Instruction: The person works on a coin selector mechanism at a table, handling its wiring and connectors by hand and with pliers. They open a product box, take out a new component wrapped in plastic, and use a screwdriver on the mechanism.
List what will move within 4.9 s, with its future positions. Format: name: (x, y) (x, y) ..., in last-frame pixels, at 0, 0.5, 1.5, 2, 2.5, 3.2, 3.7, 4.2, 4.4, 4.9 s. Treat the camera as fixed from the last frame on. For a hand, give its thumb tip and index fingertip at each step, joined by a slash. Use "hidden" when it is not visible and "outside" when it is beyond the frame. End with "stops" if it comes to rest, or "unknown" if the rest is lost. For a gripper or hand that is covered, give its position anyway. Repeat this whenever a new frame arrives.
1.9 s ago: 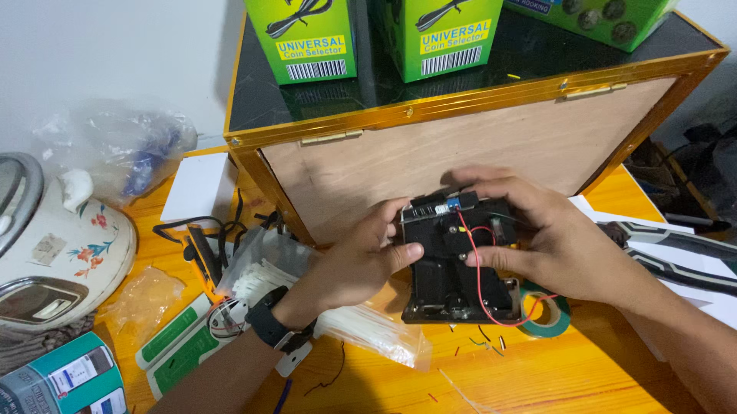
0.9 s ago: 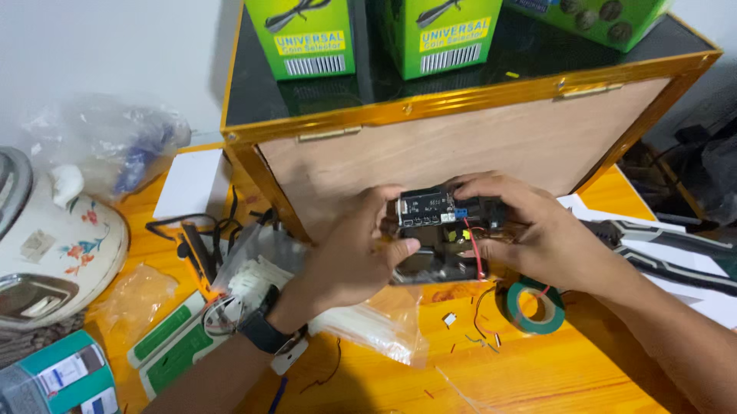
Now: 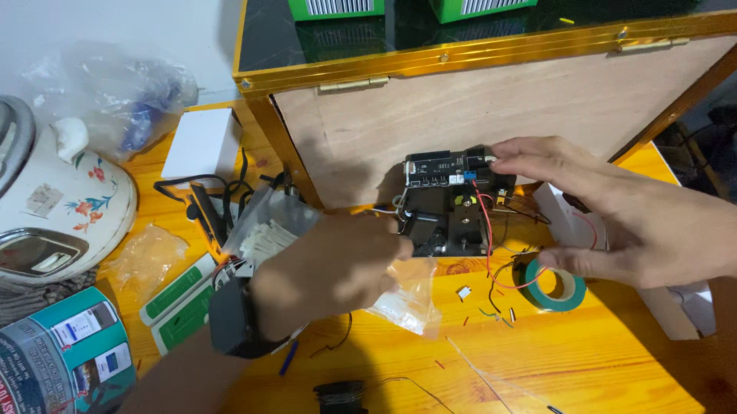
black coin selector mechanism with wires: (451, 207) (451, 207) (451, 207) (451, 207) (451, 207) (461, 219) (461, 226) (463, 222) (469, 232) (471, 229)
clear bag of white zip ties: (328, 262) (296, 253) (392, 152) (438, 149) (346, 225) (276, 201) stops
single white zip tie: hidden hidden hidden hidden (563, 89) outside (573, 221) (505, 156) (667, 112) (508, 158)
left hand: (390, 284)/(400, 254) (364, 307)/(369, 267) (397, 205)/(384, 155) (432, 207)/(410, 157) (321, 244)/(322, 220) (446, 223)/(456, 163) (441, 230)/(474, 176) (429, 220)/(473, 163) (434, 229)/(489, 204) (475, 248)/(482, 178)
right hand: (543, 267)/(490, 166) (504, 223)/(488, 143) (487, 161)/(478, 149) (504, 155)/(498, 147) (641, 55)/(652, 60) outside (533, 140)/(512, 144) (536, 155)/(514, 139) (532, 177)/(509, 160) (536, 167)/(514, 139)

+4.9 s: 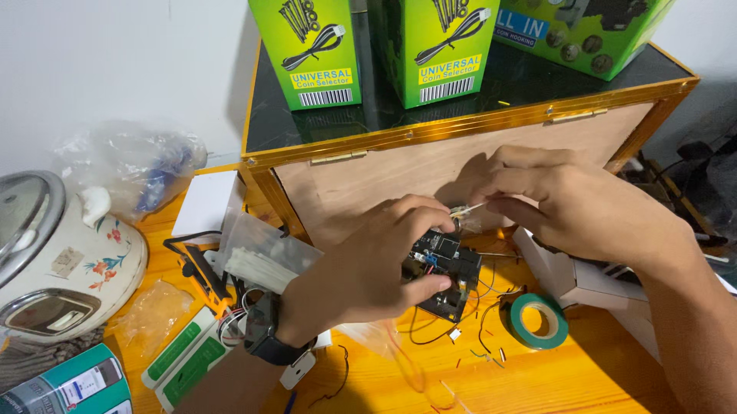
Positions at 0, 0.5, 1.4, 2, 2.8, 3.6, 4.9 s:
black coin selector mechanism with wires: (442, 271) (432, 276) (438, 273) (442, 273) (453, 276) (422, 290) (427, 292)
single white zip tie: (472, 208) (470, 237) (475, 240) (478, 243) hidden (427, 235) (429, 267)
left hand: (447, 288)/(448, 226) (426, 303)/(441, 223) (426, 288)/(436, 279) (430, 307)/(436, 286) (434, 298)/(436, 282) (423, 254)/(408, 233) (431, 265)/(417, 244)
right hand: (495, 215)/(475, 192) (498, 237)/(476, 226) (475, 268)/(469, 258) (472, 270)/(456, 259) (488, 251)/(478, 240) (439, 235)/(431, 222) (452, 251)/(443, 246)

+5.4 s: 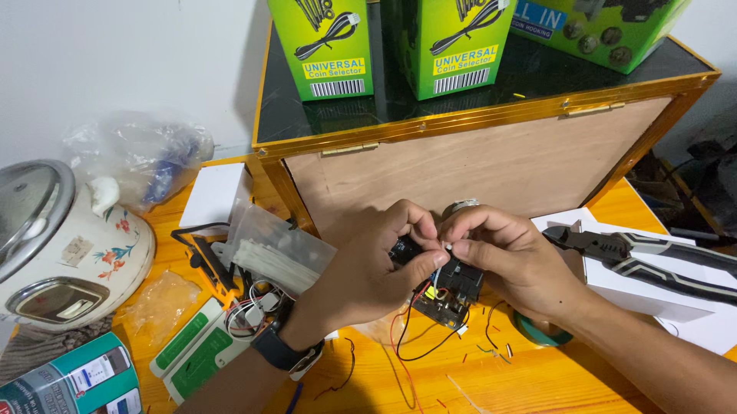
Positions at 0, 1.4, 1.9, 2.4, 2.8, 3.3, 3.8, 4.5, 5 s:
black coin selector mechanism with wires: (444, 282) (452, 284) (454, 283) (457, 284) (457, 266) (457, 268) (448, 273) (449, 280) (454, 283)
single white zip tie: (440, 262) (452, 263) (453, 265) (457, 268) (465, 249) (465, 257) (463, 250) (468, 244) (475, 248)
left hand: (444, 261)/(429, 239) (452, 263)/(441, 258) (455, 259)/(434, 232) (454, 261)/(456, 242) (465, 284)/(458, 215) (465, 286)/(451, 212) (442, 280)/(455, 236) (450, 271)/(456, 230) (459, 273)/(456, 238)
right hand: (459, 245)/(454, 241) (467, 238)/(469, 235) (466, 246)/(464, 239) (465, 256)/(461, 246) (482, 240)/(463, 230) (493, 252)/(453, 235) (498, 240)/(461, 228) (468, 232)/(467, 217) (473, 241)/(473, 217)

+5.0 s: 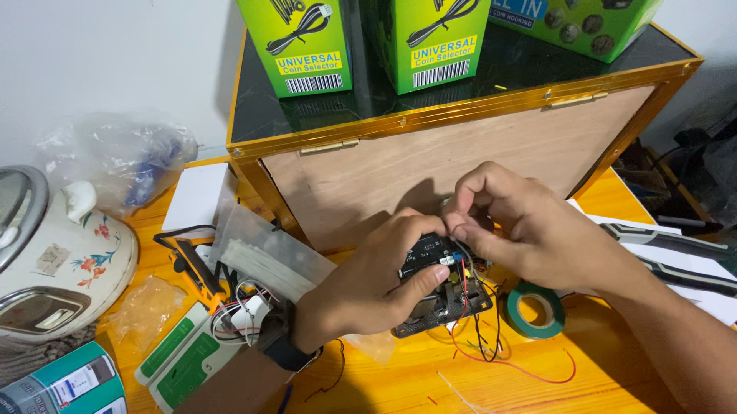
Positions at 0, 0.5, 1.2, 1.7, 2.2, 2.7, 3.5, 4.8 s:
black coin selector mechanism with wires: (441, 282) (438, 288) (429, 268) (432, 270) (432, 271) (430, 269) (432, 262) (421, 245)
single white zip tie: (461, 245) (464, 262) (434, 224) hidden hidden hidden (441, 224) hidden
left hand: (445, 271)/(442, 235) (440, 276)/(438, 234) (426, 263)/(425, 226) (446, 296)/(425, 209) (445, 285)/(441, 206) (444, 286)/(443, 201) (435, 285)/(420, 189) (391, 272)/(387, 202)
right hand: (459, 238)/(458, 214) (473, 254)/(500, 244) (439, 244)/(433, 213) (440, 234)/(447, 222) (443, 237)/(453, 230) (446, 243)/(455, 237) (463, 238)/(443, 212) (460, 258)/(443, 214)

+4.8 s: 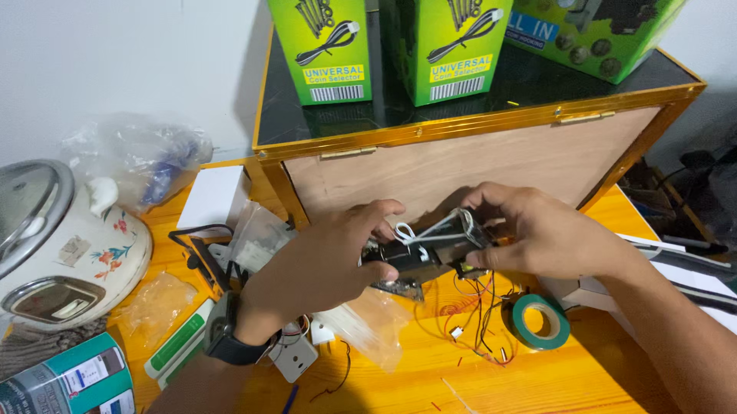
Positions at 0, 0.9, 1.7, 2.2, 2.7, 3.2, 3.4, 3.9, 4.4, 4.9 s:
black coin selector mechanism with wires: (432, 251) (418, 256) (411, 257) (408, 262) (412, 259) (408, 268) (414, 267) (451, 266) (438, 265) (439, 267)
black and grey pliers: (674, 268) (674, 268) (674, 268) (674, 268) (674, 268) (626, 259) (629, 260) (609, 235) (538, 247) (515, 243)
left hand: (403, 275)/(400, 207) (389, 267)/(384, 209) (393, 292)/(379, 244) (385, 296)/(373, 261) (387, 287)/(364, 224) (391, 285)/(362, 229) (397, 286)/(372, 231) (434, 286)/(405, 234) (420, 276)/(384, 220) (422, 281)/(392, 219)
right hand: (469, 265)/(454, 222) (470, 275)/(461, 226) (474, 270)/(464, 245) (470, 272)/(461, 254) (474, 293)/(467, 246) (664, 303)/(654, 261) (658, 303)/(648, 262) (623, 269)/(619, 231) (550, 284)/(544, 248) (536, 279)/(529, 243)

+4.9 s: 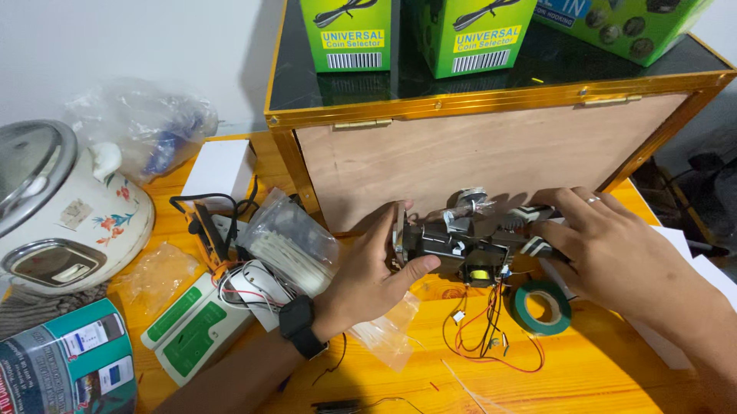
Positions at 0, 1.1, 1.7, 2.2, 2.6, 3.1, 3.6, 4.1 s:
black coin selector mechanism with wires: (451, 251) (456, 251) (454, 249) (455, 249) (438, 247) (434, 234) stops
single white zip tie: hidden hidden hidden hidden (496, 241) (475, 220) (475, 225) (478, 231)
black and grey pliers: (530, 230) (525, 231) (528, 224) (530, 225) (561, 198) (584, 192) (578, 203) (574, 204)
left hand: (434, 263)/(404, 200) (437, 267)/(407, 206) (440, 265)/(410, 206) (441, 267)/(409, 201) (417, 228)/(398, 218) (378, 210)/(414, 223) (374, 213)/(409, 221) (376, 217)/(406, 221)
right hand: (547, 269)/(542, 232) (539, 262)/(545, 234) (541, 258)/(546, 230) (548, 253)/(547, 226) (576, 232)/(557, 189) (606, 221)/(579, 193) (589, 231)/(568, 200) (584, 232)/(564, 204)

